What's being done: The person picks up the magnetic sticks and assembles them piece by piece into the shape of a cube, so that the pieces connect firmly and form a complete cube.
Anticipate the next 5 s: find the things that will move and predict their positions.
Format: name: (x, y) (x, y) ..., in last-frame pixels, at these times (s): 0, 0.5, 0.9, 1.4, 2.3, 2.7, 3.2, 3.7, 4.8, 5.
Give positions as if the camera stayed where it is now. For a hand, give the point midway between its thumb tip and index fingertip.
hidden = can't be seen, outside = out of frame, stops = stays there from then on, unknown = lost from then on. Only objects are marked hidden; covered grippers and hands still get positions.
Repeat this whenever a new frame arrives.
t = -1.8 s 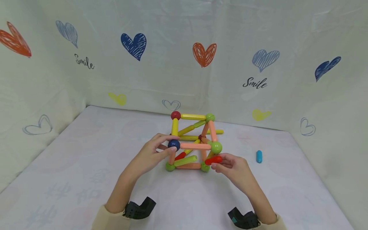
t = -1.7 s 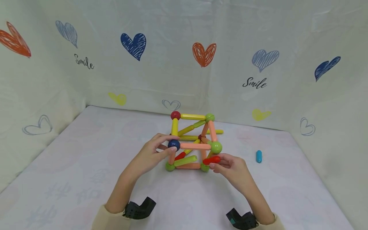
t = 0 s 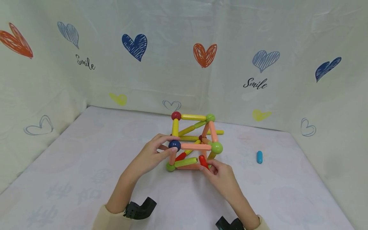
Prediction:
magnetic stick-and-ball cube frame: (193, 144) (193, 144) (193, 144) (193, 144) (193, 144) (196, 150) stops
long yellow magnetic stick: (216, 133) (216, 133) (216, 133) (216, 133) (216, 133) (216, 133) (216, 133) (216, 133) (222, 136) (223, 137)
left hand: (176, 146) (176, 146) (177, 146) (177, 147) (176, 148) (178, 153) (180, 144) (180, 144) stops
right hand: (200, 168) (200, 161) (199, 161) (202, 159) (208, 160) (210, 167) (218, 169) (223, 150) (220, 137) (221, 138)

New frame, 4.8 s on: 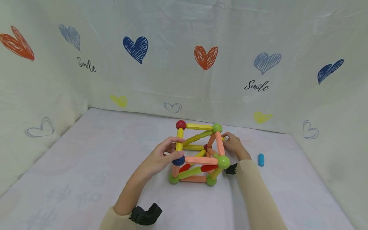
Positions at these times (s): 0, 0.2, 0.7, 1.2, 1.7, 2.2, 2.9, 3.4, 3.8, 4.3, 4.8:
long yellow magnetic stick: (223, 139) (224, 139) (229, 135) (233, 127) (198, 143) (196, 143) (196, 143) (196, 143) (194, 146) stops
left hand: (182, 149) (182, 149) (182, 149) (183, 149) (183, 151) (185, 154) (186, 154) (185, 155) (182, 157) (185, 157) (185, 156)
right hand: (221, 139) (222, 140) (233, 138) (245, 123) (208, 134) (203, 136) (254, 135) (261, 149) (261, 154) (258, 157) (257, 152)

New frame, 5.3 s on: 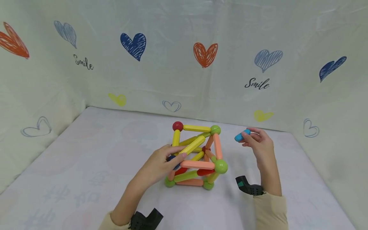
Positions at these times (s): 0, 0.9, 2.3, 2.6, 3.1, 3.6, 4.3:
short blue magnetic stick: (243, 135) (212, 133) (208, 135) (209, 134) (207, 136) stops
left hand: (185, 155) (185, 155) (185, 154) (186, 152) (186, 152) (188, 153) (176, 159)
right hand: (244, 132) (216, 130) (211, 132) (212, 130) (210, 132) (210, 134) (217, 159)

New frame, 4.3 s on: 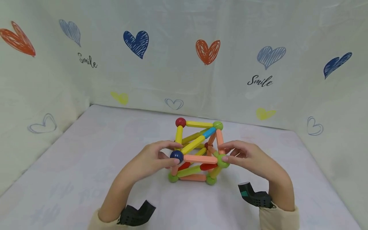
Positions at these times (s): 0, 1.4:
magnetic stick-and-ball cube frame: (198, 153) (202, 133)
short red magnetic stick: (209, 167) (211, 142)
long yellow magnetic stick: (193, 145) (198, 124)
short blue magnetic stick: (210, 132) (212, 115)
left hand: (179, 156) (181, 139)
right hand: (219, 156) (220, 136)

